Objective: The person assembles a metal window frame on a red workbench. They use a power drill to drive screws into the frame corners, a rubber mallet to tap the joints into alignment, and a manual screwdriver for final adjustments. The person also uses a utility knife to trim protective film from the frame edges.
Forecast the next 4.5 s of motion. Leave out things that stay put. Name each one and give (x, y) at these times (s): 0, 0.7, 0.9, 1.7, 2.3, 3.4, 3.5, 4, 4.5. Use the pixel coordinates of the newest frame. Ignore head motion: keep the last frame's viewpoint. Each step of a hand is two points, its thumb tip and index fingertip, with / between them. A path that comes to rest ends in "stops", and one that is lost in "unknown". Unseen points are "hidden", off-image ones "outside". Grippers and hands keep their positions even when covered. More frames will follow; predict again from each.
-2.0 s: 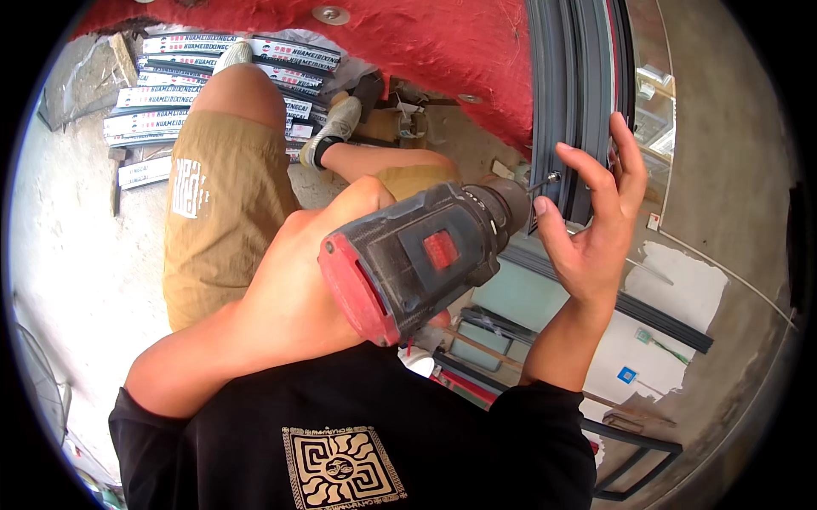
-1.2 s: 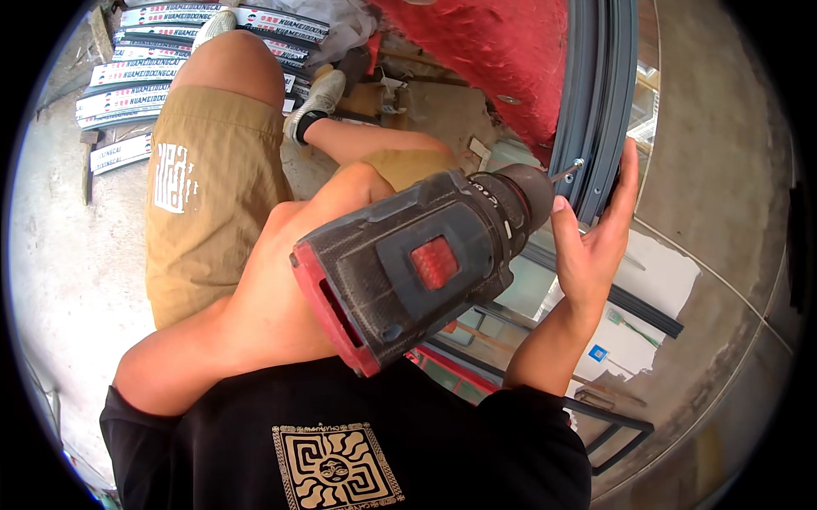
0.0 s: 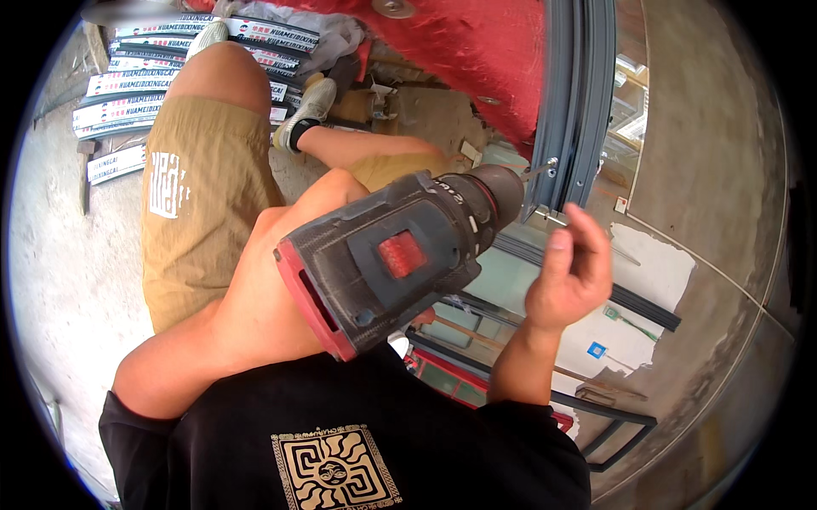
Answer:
grey and red cordless drill: (398, 255) (358, 289) (360, 292) (428, 247) (429, 220) (470, 296) (467, 293) (450, 277) (416, 317)
dark grey metal window frame: (574, 102) (574, 102) (574, 102) (564, 113) (564, 115) (568, 115) stops
small silver screw: hidden (545, 218) (584, 227) (551, 172) (555, 172) (547, 171) (548, 172) (549, 195) (550, 216)
left hand: (410, 328)/(399, 233) (373, 350)/(350, 278) (376, 354)/(370, 275) (437, 302)/(424, 229) (450, 294)/(436, 210) (451, 329)/(435, 261) (453, 323)/(431, 257) (450, 326)/(432, 254) (418, 358)/(401, 291)
right hand: (549, 229)/(570, 206) (567, 217)/(534, 187) (606, 234)/(588, 207) (607, 178)/(592, 150) (604, 178)/(588, 152) (606, 176)/(588, 150) (605, 177)/(587, 151) (607, 177)/(592, 149) (581, 255)/(553, 218)

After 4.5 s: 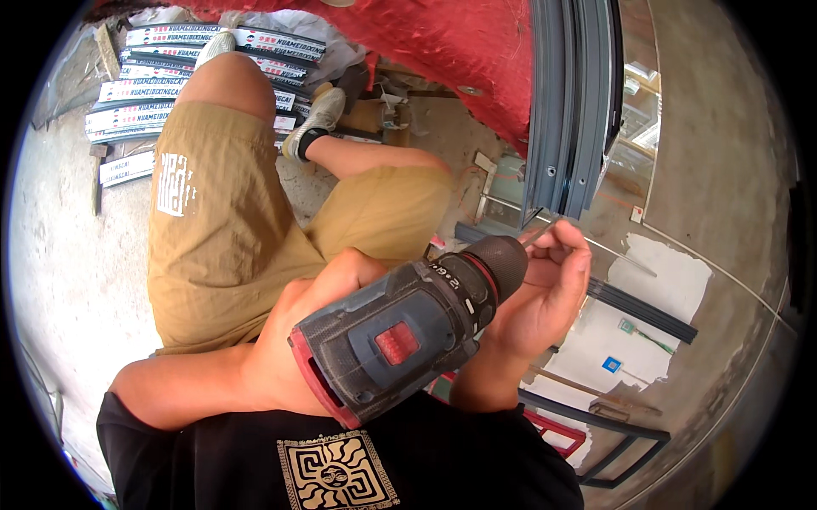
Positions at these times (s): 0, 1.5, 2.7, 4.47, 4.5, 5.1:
grey and red cordless drill: (408, 325) (330, 259) (416, 259) (453, 290) (449, 286) (457, 289)
small silver screw: (557, 221) (529, 206) (551, 173) (551, 167) stops
left hand: (411, 369)/(391, 297) (345, 333)/(347, 282) (406, 304)/(399, 244) (423, 295)/(421, 229) (424, 296)/(421, 231) (440, 304)/(461, 204)
right hand: (590, 262)/(560, 222) (541, 212)/(504, 185) (538, 190)/(525, 171) (627, 160)/(584, 151) stops

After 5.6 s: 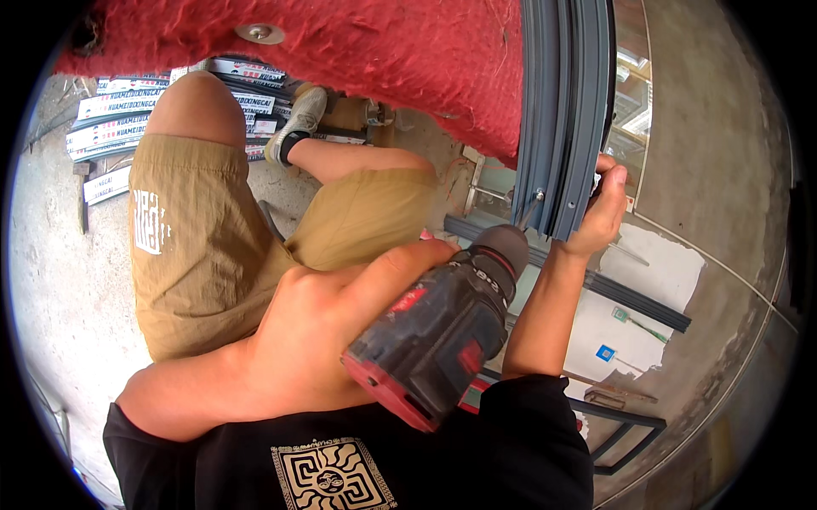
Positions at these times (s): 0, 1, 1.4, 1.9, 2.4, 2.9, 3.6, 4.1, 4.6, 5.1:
grey and red cordless drill: (439, 331) (438, 327) (429, 313) (420, 294) (420, 296) (409, 287) (314, 375) (444, 387) (468, 345) (485, 293)
dark grey metal window frame: (564, 115) (563, 115) (560, 116) (557, 116) (556, 117) (555, 117) (569, 187) (581, 198) stops
small silver screw: (539, 195) (541, 195) (542, 202) (546, 208) (548, 210) (549, 213) hidden hidden hidden hidden
left hand: (423, 345)/(441, 246) (430, 351)/(438, 250) (424, 342)/(435, 254) (404, 328)/(432, 281) (402, 331)/(435, 268) (404, 325)/(426, 285) (387, 407)/(358, 315) (465, 403)/(446, 343) (444, 378)/(522, 323) (494, 248)/(549, 212)
right hand: (623, 170)/(577, 159) (622, 170)/(579, 160) (620, 168)/(576, 159) (616, 166)/(577, 161) (614, 163)/(577, 161) (609, 160)/(574, 156) (628, 173)/(590, 143) (512, 323)/(518, 284) (409, 359)/(426, 299) (463, 298)/(476, 263)

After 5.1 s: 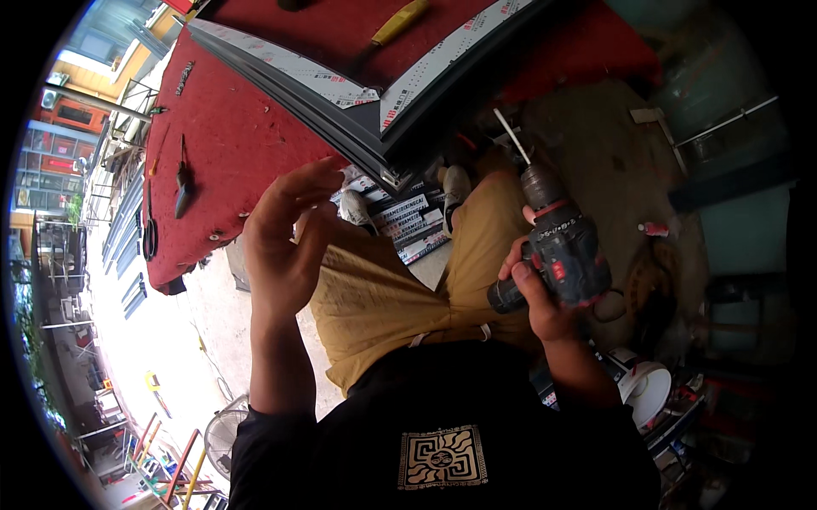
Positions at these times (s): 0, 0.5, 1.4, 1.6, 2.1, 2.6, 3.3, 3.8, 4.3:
grey and red cordless drill: (562, 249) (587, 234) (589, 80) (578, 56) outside outside outside outside outside
dark grey metal window frame: (380, 112) (380, 112) (377, 78) (375, 68) (374, 62) (379, 57) (383, 74) (376, 73) (355, 21)
left hand: (324, 210)/(327, 168) (354, 155)/(346, 73) (365, 131)/(365, 87) (385, 119)/(390, 94) (343, 83)/(345, 79) (359, 84)/(369, 85) (394, 110)/(400, 104) (396, 92)/(407, 98) (378, 86)/(364, 92)
right hand: (515, 265)/(522, 221) (548, 256)/(547, 201) (534, 104)/(533, 56) (523, 83)/(517, 53) outside outside outside outside outside

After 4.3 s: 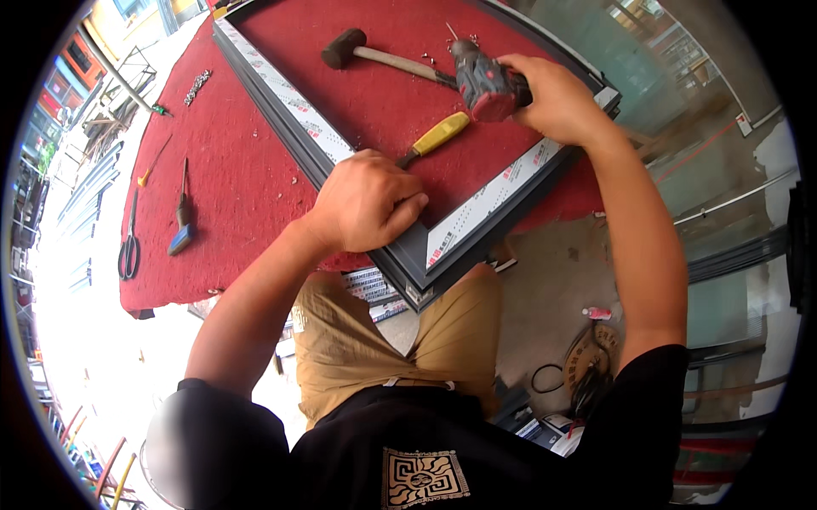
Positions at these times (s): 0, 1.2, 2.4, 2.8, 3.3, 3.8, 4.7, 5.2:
grey and red cordless drill: (488, 84) (505, 88) (562, 95) stops
dark grey metal window frame: (415, 134) (404, 119) (395, 157) (394, 167) (397, 167) (401, 167) (403, 166) (397, 137)
yellow-handled chisel: (431, 140) (431, 140) (437, 115) (392, 164) (400, 167) (459, 120) (411, 139) (404, 145)
left hand: (418, 204)/(401, 202) (383, 183)/(369, 186) (378, 171)/(370, 173) (379, 167)/(373, 171) (384, 165)/(374, 170) (375, 167)/(365, 170) (371, 169)/(368, 167) (371, 174)/(362, 174)
right hand: (509, 108)/(501, 68) (536, 105)/(511, 63) (435, 111)/(433, 103) (382, 181)/(384, 165) (381, 190)/(381, 167) (455, 99)/(445, 102) (414, 124)/(419, 109) (472, 85)/(477, 73)

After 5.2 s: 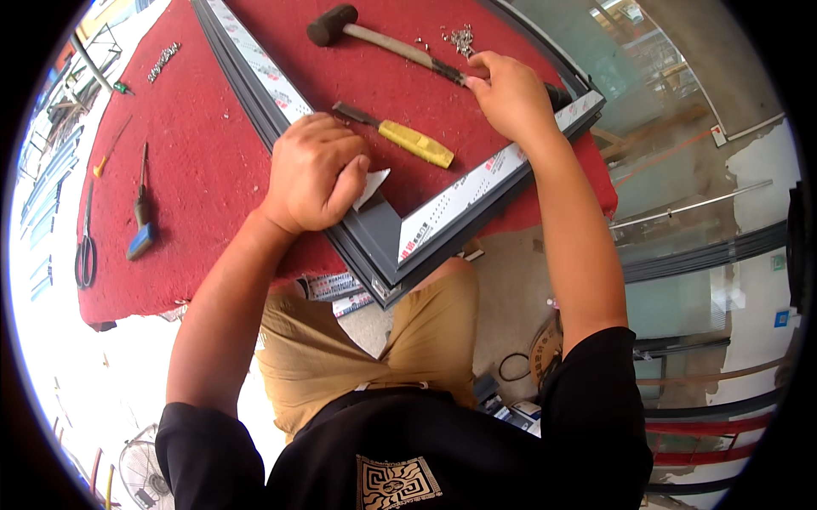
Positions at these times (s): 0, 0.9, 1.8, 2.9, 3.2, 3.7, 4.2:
grey and red cordless drill: (557, 96) (557, 96) (557, 96) (557, 96) (557, 96) (557, 96) (506, 81)
dark grey metal window frame: (396, 127) (379, 80) (377, 84) (369, 111) (305, 57) stops
few small silver screws: hidden hidden (465, 46) (465, 50) (438, 27) (289, 94) (266, 92)
left hand: (364, 167)/(351, 167) (359, 175)/(358, 175) (364, 173)/(360, 171) (362, 166)/(358, 169) (312, 93)/(336, 79) (275, 80)/(304, 54) (258, 79)/(268, 60)
right hand: (470, 77)/(474, 65) (476, 62)/(475, 59) (464, 53)/(468, 52) (465, 61)/(472, 62) (430, 24)/(436, 22) (301, 84)/(295, 69) (536, 85)/(519, 59)

